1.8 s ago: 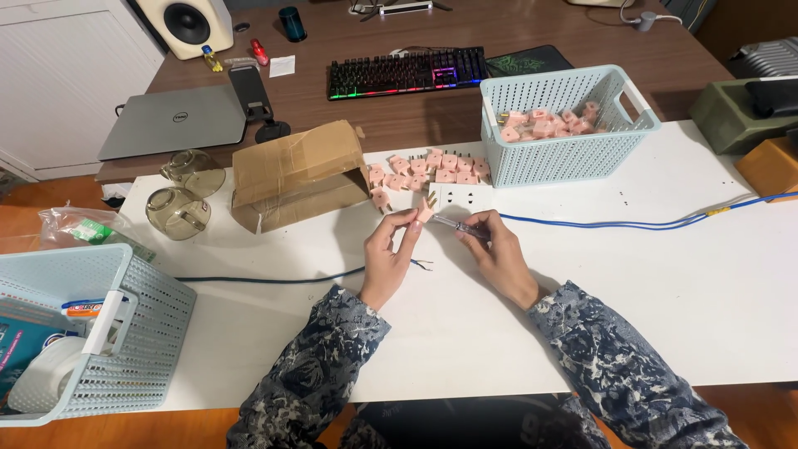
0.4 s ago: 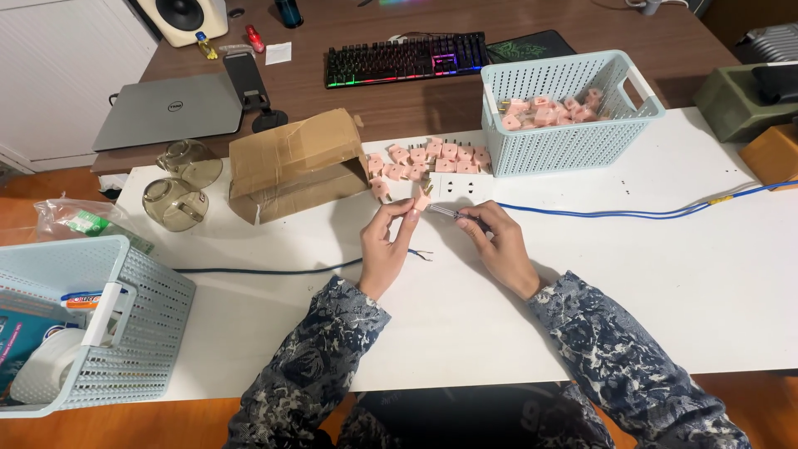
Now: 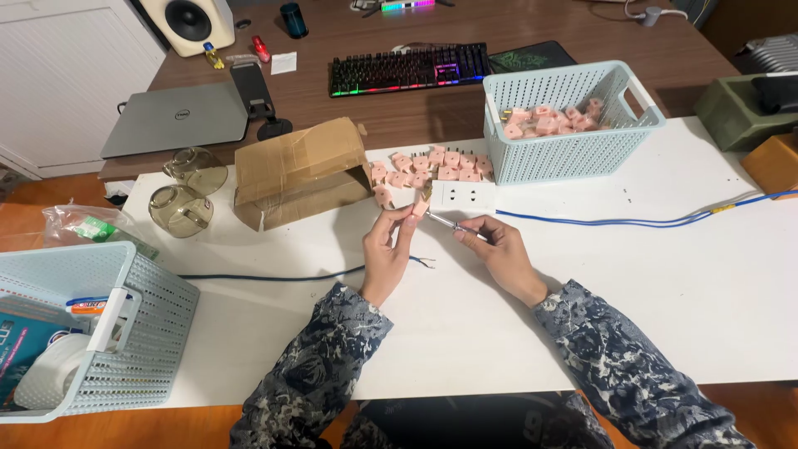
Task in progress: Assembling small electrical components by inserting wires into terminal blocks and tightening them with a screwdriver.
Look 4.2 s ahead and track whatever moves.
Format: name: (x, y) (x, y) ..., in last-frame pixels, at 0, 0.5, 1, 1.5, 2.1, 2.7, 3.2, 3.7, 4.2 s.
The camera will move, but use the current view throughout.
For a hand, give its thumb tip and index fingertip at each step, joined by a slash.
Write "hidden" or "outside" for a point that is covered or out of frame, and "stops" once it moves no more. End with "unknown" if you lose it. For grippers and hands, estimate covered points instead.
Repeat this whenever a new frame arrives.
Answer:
pink two-pin plug: (420, 206) (420, 203) (436, 228) (400, 204) (304, 182) hidden hidden hidden hidden
dark blue cable with stripped ends: (305, 279) (305, 279) (305, 279) (305, 279) (305, 279) (305, 279) (305, 279) (334, 269) (337, 259)
left hand: (413, 218)/(414, 209) (414, 215)/(417, 201) (429, 234)/(432, 222) (369, 219)/(354, 196) (338, 212)/(314, 199) (339, 231)/(318, 211) (341, 219)/(325, 195) (433, 260)/(428, 258) (472, 237)/(473, 234)
right hand: (454, 235)/(457, 229) (455, 240)/(461, 234) (458, 233)/(459, 203) (406, 211)/(406, 192) (304, 178)/(310, 170) (297, 187)/(298, 178) (333, 208)/(336, 193) (492, 232)/(483, 226) (485, 233)/(482, 226)

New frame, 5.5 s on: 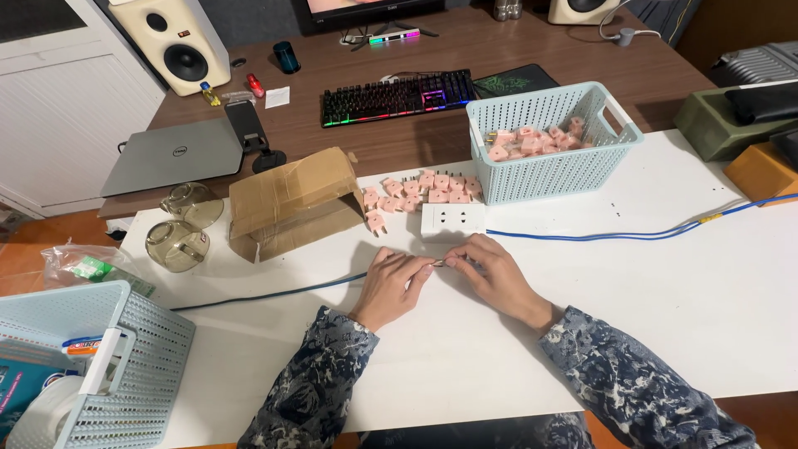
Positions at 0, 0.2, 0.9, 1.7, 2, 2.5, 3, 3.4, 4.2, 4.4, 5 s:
right hand: (447, 261)/(447, 259) (446, 263)/(446, 261) (453, 252)/(451, 241) (445, 262)/(446, 256) stops

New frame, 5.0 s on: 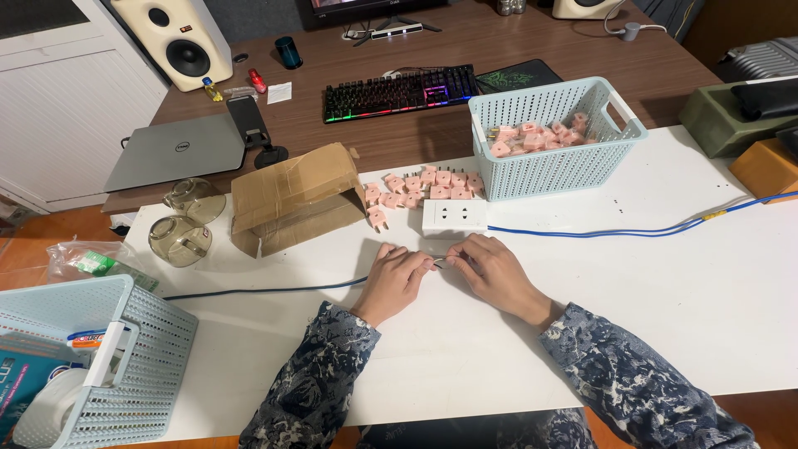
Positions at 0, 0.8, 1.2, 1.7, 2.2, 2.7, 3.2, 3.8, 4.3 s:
pink two-pin plug: (377, 217) (377, 217) (377, 217) (377, 217) (377, 217) (377, 217) (377, 217) (390, 230) (400, 240)
clear-handled screwdriver: hidden hidden (440, 252) (440, 252) (440, 252) (440, 252) (455, 254) (474, 234) (486, 227)
left hand: (433, 264)/(429, 266) (432, 262)/(429, 266) (425, 254)/(424, 259) (428, 255)/(425, 260) (429, 256)/(425, 261) (426, 259)/(424, 261) (394, 260)/(392, 246) (402, 241)/(396, 230) (408, 249)/(402, 232)
right hand: (448, 260)/(450, 256) (450, 258)/(449, 258) (449, 258)/(449, 250) (445, 264)/(445, 255) (440, 265)/(446, 262) (443, 263)/(444, 262) (463, 261)/(468, 252) (469, 239)/(471, 230) (476, 232)/(481, 217)

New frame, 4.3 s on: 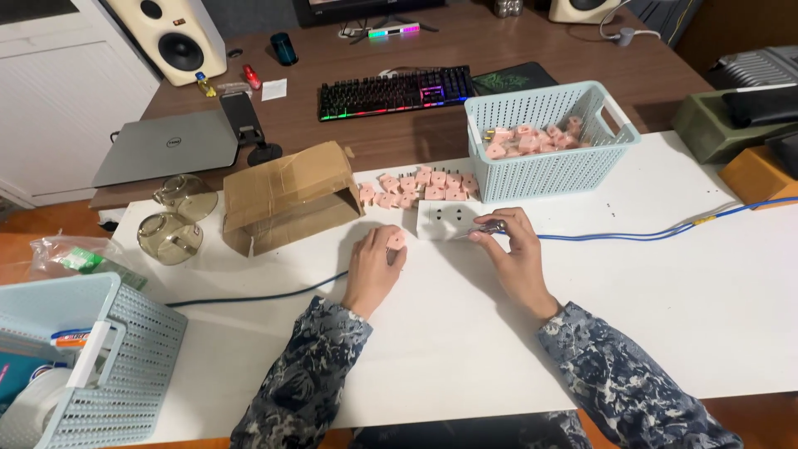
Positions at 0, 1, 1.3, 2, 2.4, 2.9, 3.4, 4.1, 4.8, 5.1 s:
pink two-pin plug: (395, 239) (428, 256) (427, 254) (431, 267) (426, 261) (440, 278) stops
clear-handled screwdriver: (481, 228) (471, 240) (453, 254) (450, 265) (450, 253) (470, 236) (462, 248) (456, 259) (449, 261) (442, 258)
left hand: (403, 249)/(397, 231) (421, 255)/(431, 244) (424, 257)/(419, 237) (437, 267)/(434, 246) (439, 269)/(434, 256) (447, 289)/(448, 264) (446, 289)/(441, 267) stops
right hand: (471, 234)/(476, 219) (461, 246)/(456, 228) (439, 267)/(443, 250) (430, 287)/(448, 262) (443, 266)/(441, 250) (462, 248)/(462, 221) (464, 254)/(465, 224) (462, 260)/(457, 230) (453, 267)/(445, 243) (438, 268)/(431, 240)

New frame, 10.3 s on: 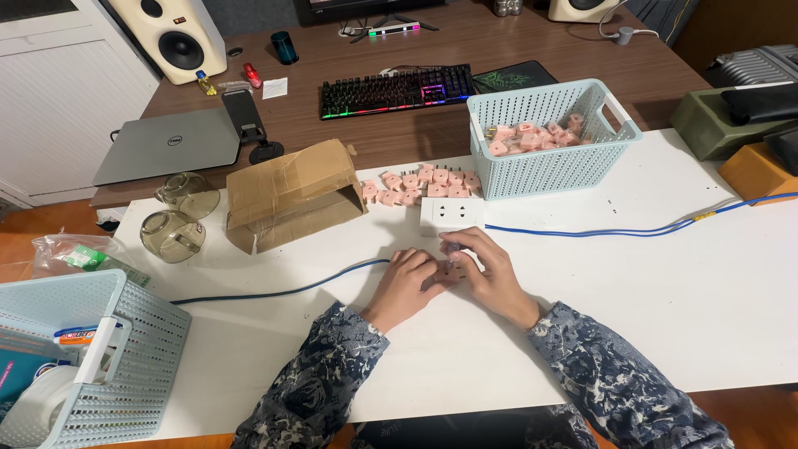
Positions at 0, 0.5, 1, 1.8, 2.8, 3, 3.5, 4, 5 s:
pink two-pin plug: (446, 274) (445, 275) (445, 272) (442, 267) (410, 241) (410, 240) (411, 241) (409, 240) (423, 252)
clear-handled screwdriver: (450, 252) (449, 254) (450, 252) (491, 236) (481, 278) (479, 284) (466, 286) (461, 284) (476, 263)
left hand: (444, 285)/(439, 271) (445, 285)/(440, 271) (443, 287)/(435, 273) (440, 261)/(442, 249) (396, 233)/(400, 222) (396, 233)/(400, 223) (396, 233)/(398, 222) (394, 232)/(396, 223) (415, 245)/(419, 237)
right hand: (453, 253)/(442, 232) (446, 257)/(438, 236) (452, 253)/(438, 230) (471, 238)/(481, 200) (458, 286)/(450, 280) (454, 290)/(445, 284) (445, 286)/(434, 278) (446, 284)/(433, 274) (445, 267)/(444, 242)

